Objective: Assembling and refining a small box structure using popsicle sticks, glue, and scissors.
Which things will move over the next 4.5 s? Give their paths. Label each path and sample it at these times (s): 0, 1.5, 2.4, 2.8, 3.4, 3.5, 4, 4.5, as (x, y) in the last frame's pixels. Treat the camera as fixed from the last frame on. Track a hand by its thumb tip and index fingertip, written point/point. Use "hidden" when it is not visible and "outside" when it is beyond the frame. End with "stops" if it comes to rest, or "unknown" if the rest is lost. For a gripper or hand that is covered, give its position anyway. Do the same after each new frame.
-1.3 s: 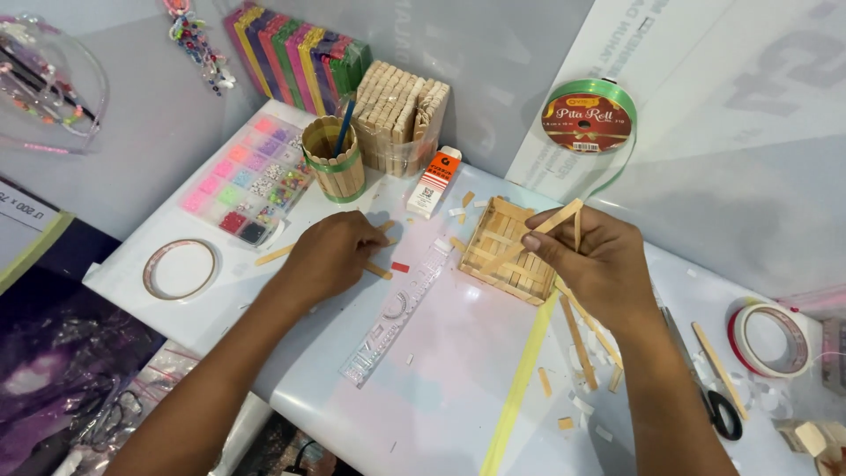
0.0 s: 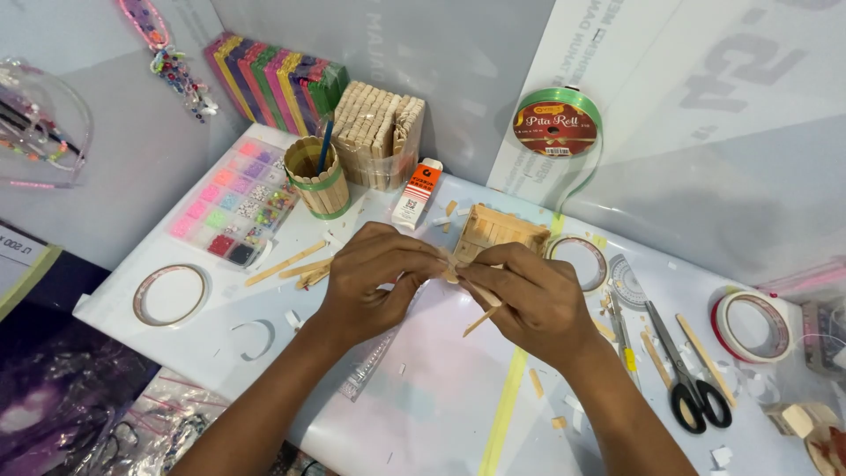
wooden popsicle stick: (481, 320) (425, 240) (506, 246) (499, 249) (497, 258) (496, 258) (494, 247) (495, 247)
wooden popsicle stick: (452, 271) (387, 239) (503, 246) (499, 249) (497, 258) (496, 258) (494, 247) (495, 247)
left hand: (435, 258)/(446, 270) (384, 219)/(373, 194) (499, 227)/(493, 212) (491, 234)/(487, 220) (481, 237)/(497, 238) (482, 236)/(497, 234) (478, 231)/(495, 221) (479, 233)/(493, 221)
right hand: (467, 273)/(460, 276) (405, 255)/(404, 240) (509, 244)/(501, 236) (500, 251)/(494, 241) (498, 260)/(491, 249) stops

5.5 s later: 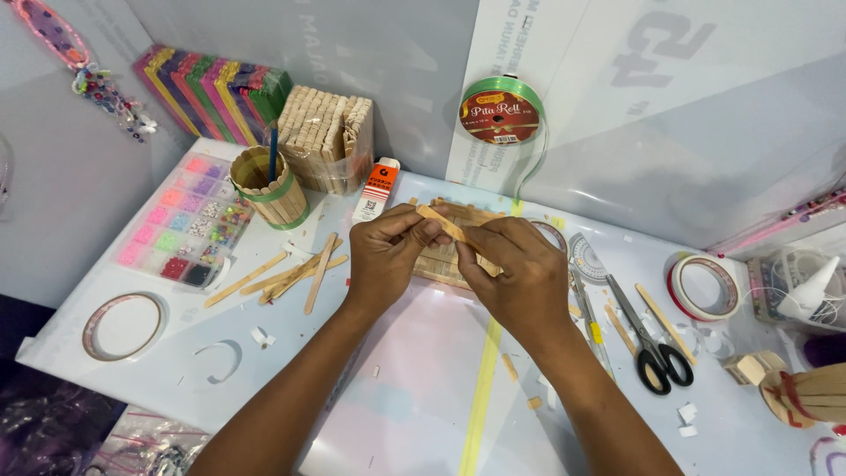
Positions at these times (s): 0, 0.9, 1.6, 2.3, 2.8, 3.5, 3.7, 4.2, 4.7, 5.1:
wooden popsicle stick: (456, 234) (448, 218) (462, 227) (476, 273) (479, 267) (467, 252) (475, 256) (503, 289) (506, 298) (510, 302)
wooden popsicle stick: (456, 234) (448, 218) (462, 227) (476, 273) (479, 267) (467, 252) (475, 256) (503, 289) (506, 298) (510, 302)
black-handled scissors: (649, 344) (649, 344) (649, 344) (649, 344) (643, 328) (648, 341) (664, 334) (582, 361) (551, 347) (550, 344)
left hand: (442, 221)/(447, 233) (410, 199)/(425, 214) (423, 213)/(432, 209) (468, 281)/(478, 285) (473, 273)/(477, 277) (465, 258)/(471, 267) (470, 264)/(476, 268) (496, 297)/(501, 304) (502, 307)/(507, 306) (506, 312)/(512, 315)
right hand: (464, 238)/(464, 235) (485, 253)/(485, 217) (496, 237)/(494, 229) (497, 270)/(488, 264) (646, 357)/(639, 326) (656, 369)/(658, 341) (667, 367)/(669, 335) (563, 385)/(562, 342) (537, 382)/(532, 339) (535, 375)/(528, 337)

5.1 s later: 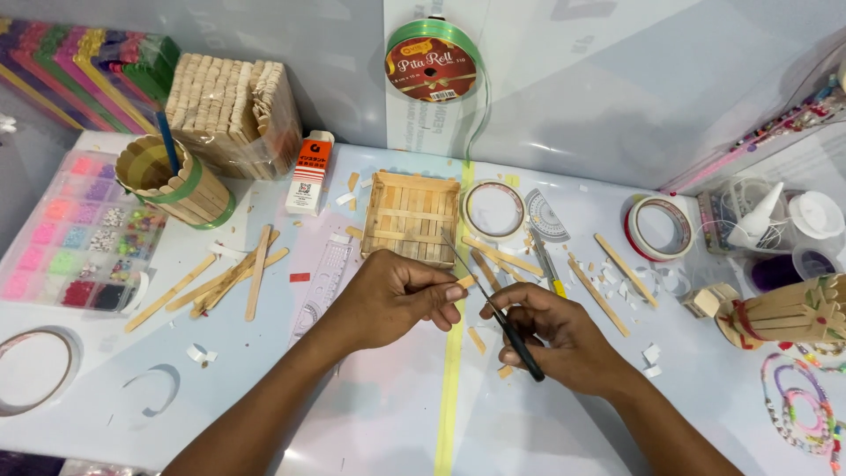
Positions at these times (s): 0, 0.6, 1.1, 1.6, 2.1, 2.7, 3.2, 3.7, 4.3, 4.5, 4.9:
wooden popsicle stick: (464, 282) (465, 282) (465, 282) (465, 282) (474, 299) (463, 290) (451, 294) (437, 320) (437, 343) stops
wooden popsicle stick: (464, 282) (465, 282) (465, 282) (465, 282) (474, 299) (463, 290) (451, 294) (437, 320) (437, 343) stops
black-handled scissors: (508, 327) (509, 327) (507, 326) (509, 321) (544, 282) (546, 288) (488, 324) (519, 325) (525, 330) stops
left hand: (460, 294)/(467, 294) (461, 294)/(469, 294) (462, 292)/(469, 294) (462, 293)/(469, 295) (464, 307)/(479, 301) (427, 286)/(433, 283) (454, 268)/(452, 263) (463, 294)/(463, 283) (466, 319)/(474, 301) stops
right hand: (498, 355)/(487, 315) (500, 357)/(488, 314) (499, 355)/(488, 310) (502, 350)/(494, 305) (504, 306)/(527, 288) (509, 305)/(531, 289) (453, 337)/(483, 327) (492, 356)/(491, 326) (508, 372)/(492, 335) stops

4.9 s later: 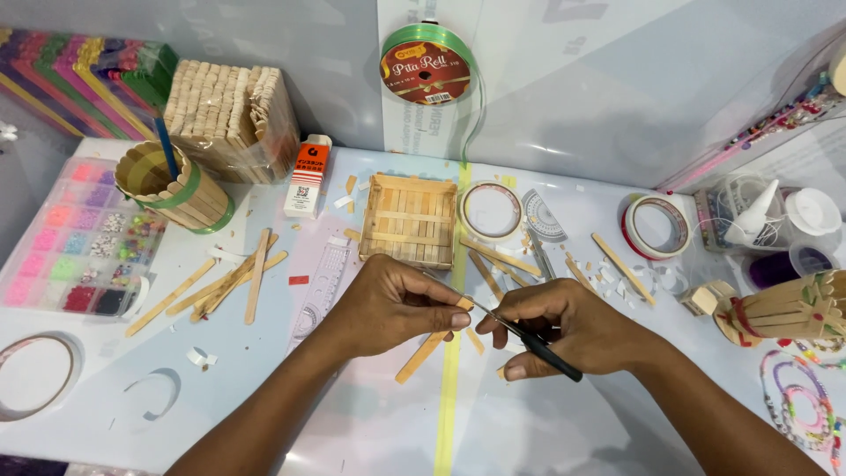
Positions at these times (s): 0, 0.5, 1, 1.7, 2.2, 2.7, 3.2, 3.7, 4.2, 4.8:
wooden popsicle stick: (432, 342) (433, 342) (433, 342) (432, 339) (404, 271) (400, 267) (423, 277) (433, 279) (436, 280) (453, 221)
wooden popsicle stick: (432, 342) (433, 342) (433, 341) (432, 339) (405, 270) (401, 267) (422, 276) (426, 279) (425, 283) (395, 330)
black-handled scissors: (518, 329) (515, 328) (516, 328) (531, 324) (577, 287) (559, 297) (558, 324) stops
left hand: (459, 321)/(465, 305) (460, 318)/(468, 303) (461, 318)/(467, 304) (456, 313)/(462, 297) (412, 235)/(406, 221) (411, 235)/(404, 221) (434, 249)/(422, 238) (439, 259)/(427, 245) (440, 264)/(429, 249) (418, 304)/(422, 291)
right hand: (504, 373)/(484, 333) (500, 367)/(484, 335) (498, 365)/(485, 339) (506, 353)/(501, 318) (560, 316)/(593, 297) (573, 326)/(570, 290) (419, 300)/(434, 281) (433, 283)/(431, 283) (440, 285)/(437, 283) (465, 231)/(454, 223)

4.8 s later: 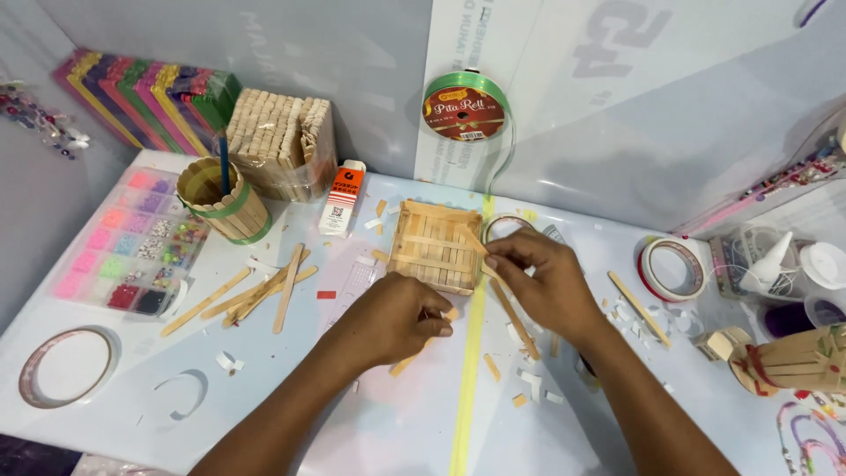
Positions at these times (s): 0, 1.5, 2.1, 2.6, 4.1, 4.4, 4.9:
wooden popsicle stick: (481, 249) (419, 211) (417, 212) (417, 211) (428, 270) (432, 214) (421, 210)
left hand: (442, 325)/(447, 313) (390, 242)/(389, 230) (391, 241)/(389, 229) (393, 242)/(391, 231) (397, 239)/(401, 246) (371, 231)/(367, 228) (395, 242)/(394, 232)
right hand: (492, 258)/(482, 250) (445, 218)/(443, 225) (439, 219)/(442, 227) (438, 218)/(441, 228) (441, 248)/(432, 252) (449, 213)/(445, 215) (443, 219)/(449, 230)

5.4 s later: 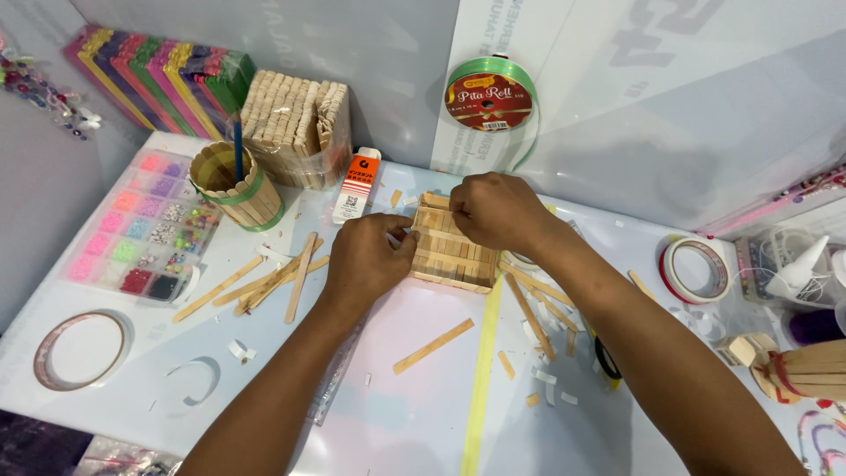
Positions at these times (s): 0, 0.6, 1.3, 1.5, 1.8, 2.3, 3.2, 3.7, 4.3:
wooden popsicle stick: (438, 202) (436, 202) (465, 206) (465, 206) (462, 208) (461, 208) (443, 206) (445, 206) (471, 219)
small white glue bottle: (797, 274) (797, 274) (797, 274) (797, 274) (797, 274) (797, 274) (797, 274) (797, 274) (813, 290)
left hand: (409, 235)/(408, 223) (409, 235)/(409, 224) (423, 233)/(428, 200) (421, 238)/(426, 207) (416, 244)/(423, 208) (416, 244)/(422, 207) (444, 253)/(427, 214) (452, 253)/(430, 221) (427, 244)/(421, 216)
right hand: (463, 211)/(468, 222) (461, 212)/(464, 223) (503, 215)/(501, 221) (506, 219)/(501, 221) (502, 225)/(496, 223) (498, 224)/(490, 221) (467, 222)/(468, 226) (464, 239)/(466, 228) (804, 240)/(832, 260)

